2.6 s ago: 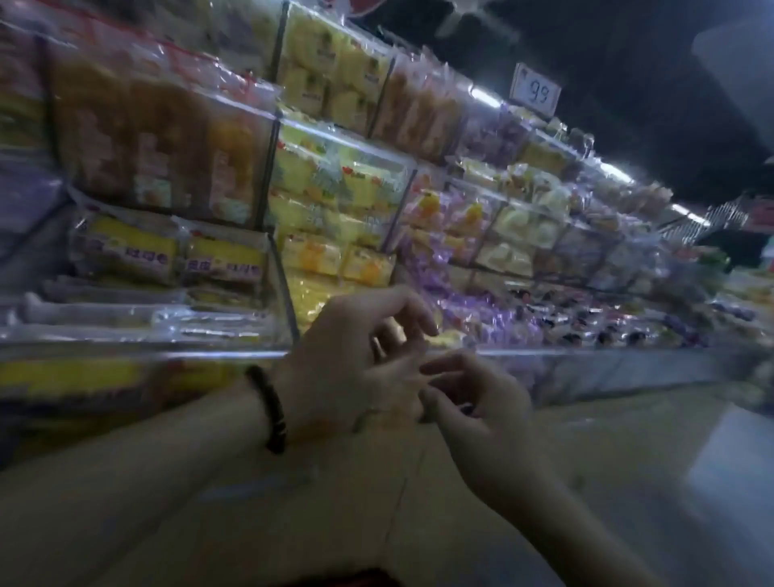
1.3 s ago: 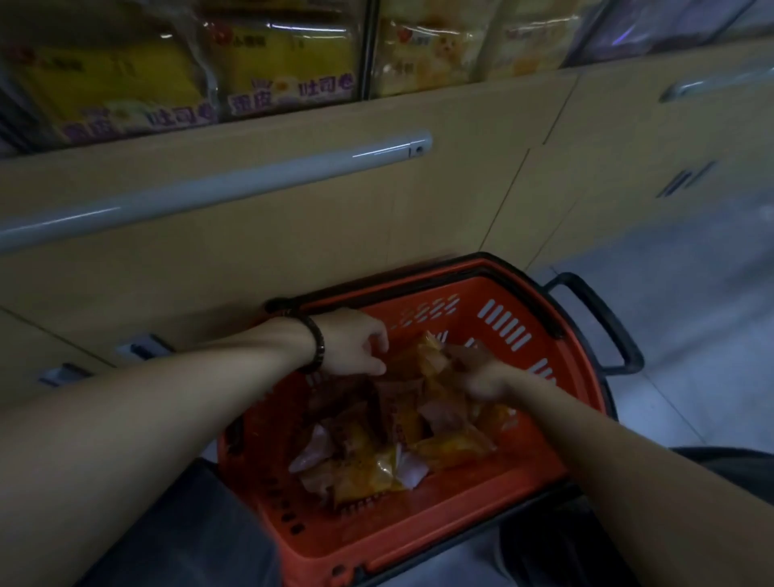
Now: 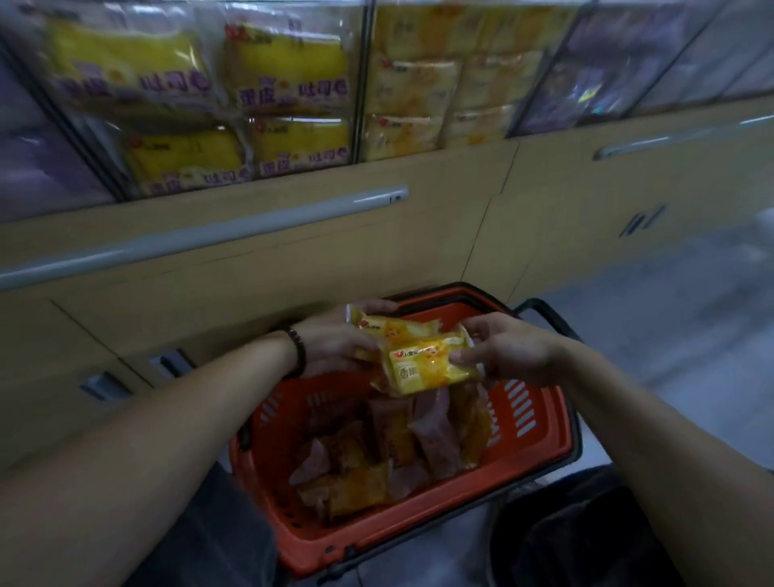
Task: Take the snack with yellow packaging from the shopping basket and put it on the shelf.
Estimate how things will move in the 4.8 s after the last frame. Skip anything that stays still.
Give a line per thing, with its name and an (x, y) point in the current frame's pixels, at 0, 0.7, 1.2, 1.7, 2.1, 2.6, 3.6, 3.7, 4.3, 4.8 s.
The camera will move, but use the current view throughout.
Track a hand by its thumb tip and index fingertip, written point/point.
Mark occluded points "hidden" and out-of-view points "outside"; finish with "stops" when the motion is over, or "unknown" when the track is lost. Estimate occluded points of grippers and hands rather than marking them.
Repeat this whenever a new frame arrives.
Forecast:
yellow snack packet with cartoon print: (394, 329) outside outside outside outside outside outside outside outside outside
yellow snack packet with cartoon print: (427, 363) (539, 55) outside outside outside stops
left hand: (389, 353)/(399, 319) (514, 11)/outside outside outside outside outside outside outside outside outside
right hand: (450, 358)/(446, 357) (593, 42)/outside outside outside outside outside outside outside outside outside

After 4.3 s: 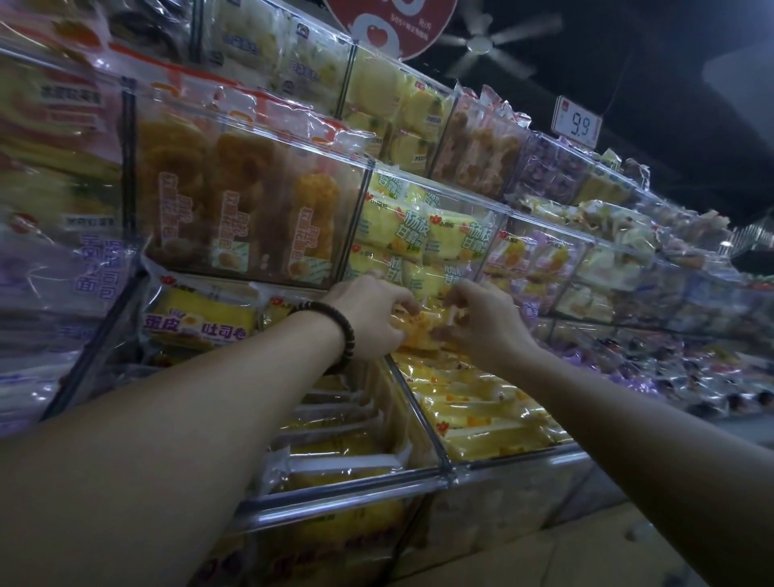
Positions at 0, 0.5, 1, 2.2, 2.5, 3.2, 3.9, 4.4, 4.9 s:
left hand: (411, 336)/(421, 309) (429, 313)/(432, 288) outside outside outside outside outside outside outside
right hand: (431, 337)/(445, 306) (478, 351)/(484, 310) outside outside outside outside outside outside outside

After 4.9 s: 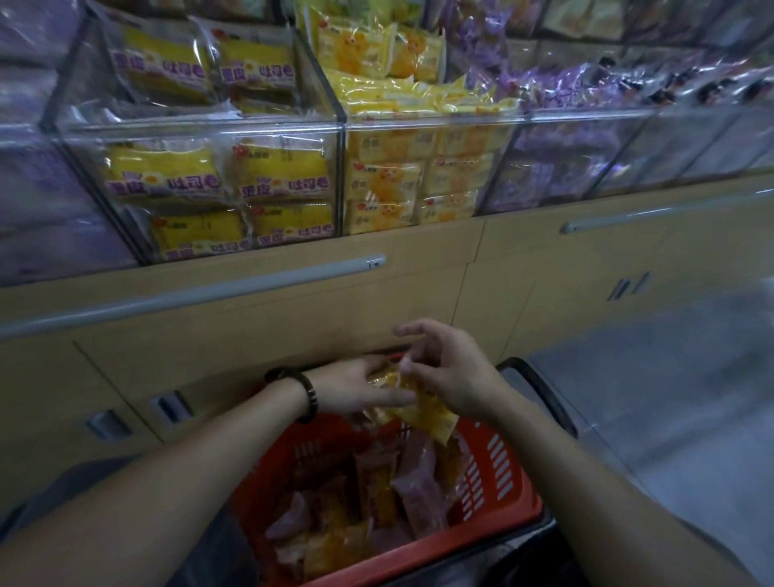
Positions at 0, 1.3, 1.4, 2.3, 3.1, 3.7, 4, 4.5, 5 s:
yellow snack packet with cartoon print: (387, 390) (371, 47) (379, 48) (381, 78) (360, 53) stops
yellow snack packet with cartoon print: (428, 411) (459, 2) outside (420, 61) (432, 61) stops
left hand: (420, 389)/(400, 364) outside outside (347, 47)/(341, 31) (412, 40)/(407, 24) (353, 412)/(348, 411) (355, 414)/(348, 412) (354, 415)/(345, 414) (382, 432)/(376, 393)
right hand: (406, 365)/(397, 332) (468, 42)/outside (466, 31)/outside (435, 61)/(404, 38) (418, 82)/(419, 74) (414, 445)/(417, 446) (389, 484)/(416, 451) (393, 481)/(408, 474) (387, 433)/(402, 410)

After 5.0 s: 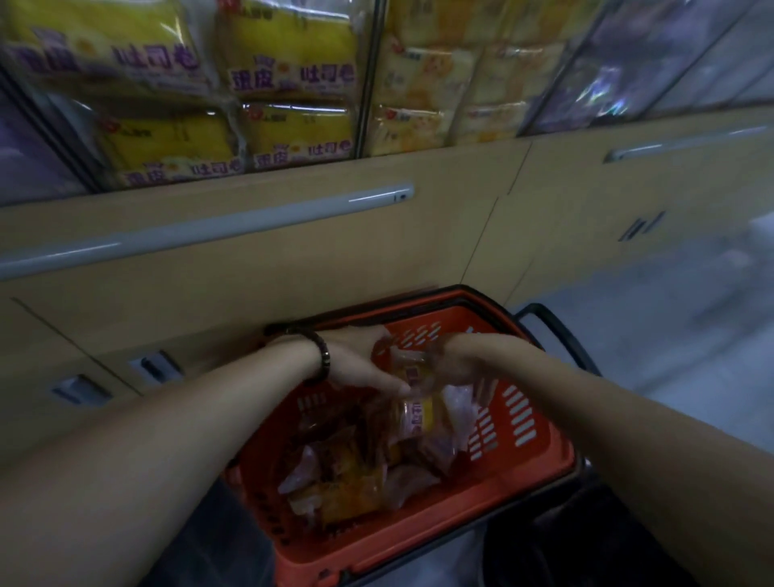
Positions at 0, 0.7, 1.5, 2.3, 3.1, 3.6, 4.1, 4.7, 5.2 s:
toast roll packet with purple lettering: (412, 405) (391, 319) (420, 274) outside outside outside outside outside outside
toast roll packet with purple lettering: (455, 393) (469, 276) (487, 215) outside outside outside outside outside outside
left hand: (414, 393)/(396, 348) (429, 294)/(415, 297) (457, 261)/(459, 245) outside outside outside outside outside (391, 50)/(371, 5)
right hand: (413, 391)/(423, 363) (498, 280)/(508, 261) (510, 231)/(495, 222) outside outside outside outside outside (408, 67)/(417, 86)

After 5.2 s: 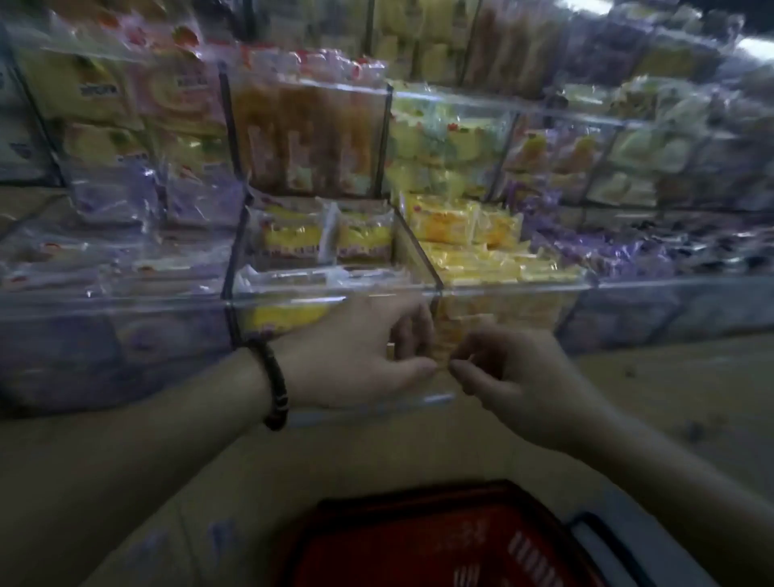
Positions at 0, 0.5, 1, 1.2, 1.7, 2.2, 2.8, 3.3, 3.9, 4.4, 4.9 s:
toast roll packet with purple lettering: hidden hidden hidden hidden hidden (457, 540) (437, 466) (448, 461) (369, 313) (304, 240) (292, 244)
toast roll packet with purple lettering: hidden hidden hidden hidden outside (515, 558) (508, 496) (522, 465) (459, 297) (379, 203) (357, 248)
left hand: (440, 366)/(431, 345) (430, 581)/(420, 572) outside outside outside (451, 572)/(456, 523) (456, 485)/(448, 451) (443, 470)/(440, 450) (374, 324)/(381, 286) (296, 228)/(304, 223) (292, 251)/(296, 227)
right hand: (449, 363)/(455, 369) outside outside/(480, 585) outside (483, 585)/outside (502, 550)/(481, 524) (511, 475)/(496, 480) (536, 446)/(513, 442) (474, 269)/(450, 268) (384, 188)/(381, 176) (361, 245)/(352, 221)

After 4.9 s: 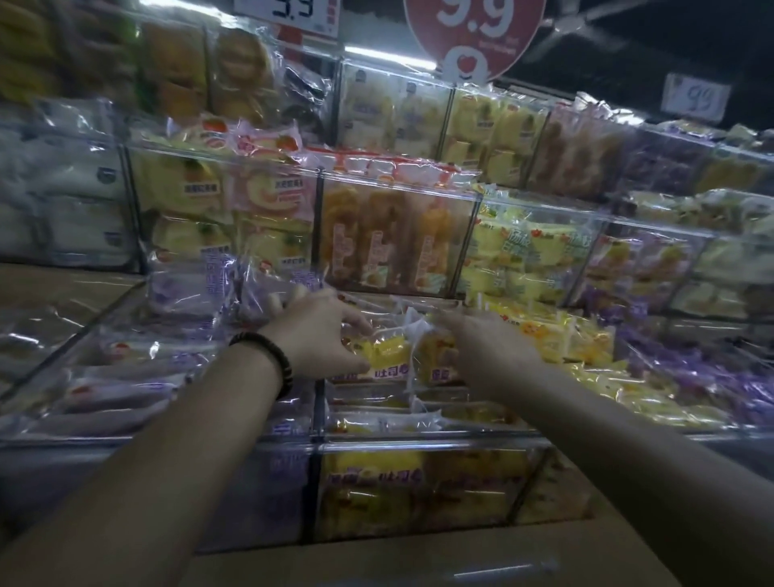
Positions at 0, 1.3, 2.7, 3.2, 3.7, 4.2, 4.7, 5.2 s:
toast roll packet with purple lettering: (438, 355) (456, 363) stops
left hand: (375, 362)/(376, 331) outside outside outside outside outside outside outside
right hand: (446, 354)/(434, 324) outside outside outside outside outside outside outside

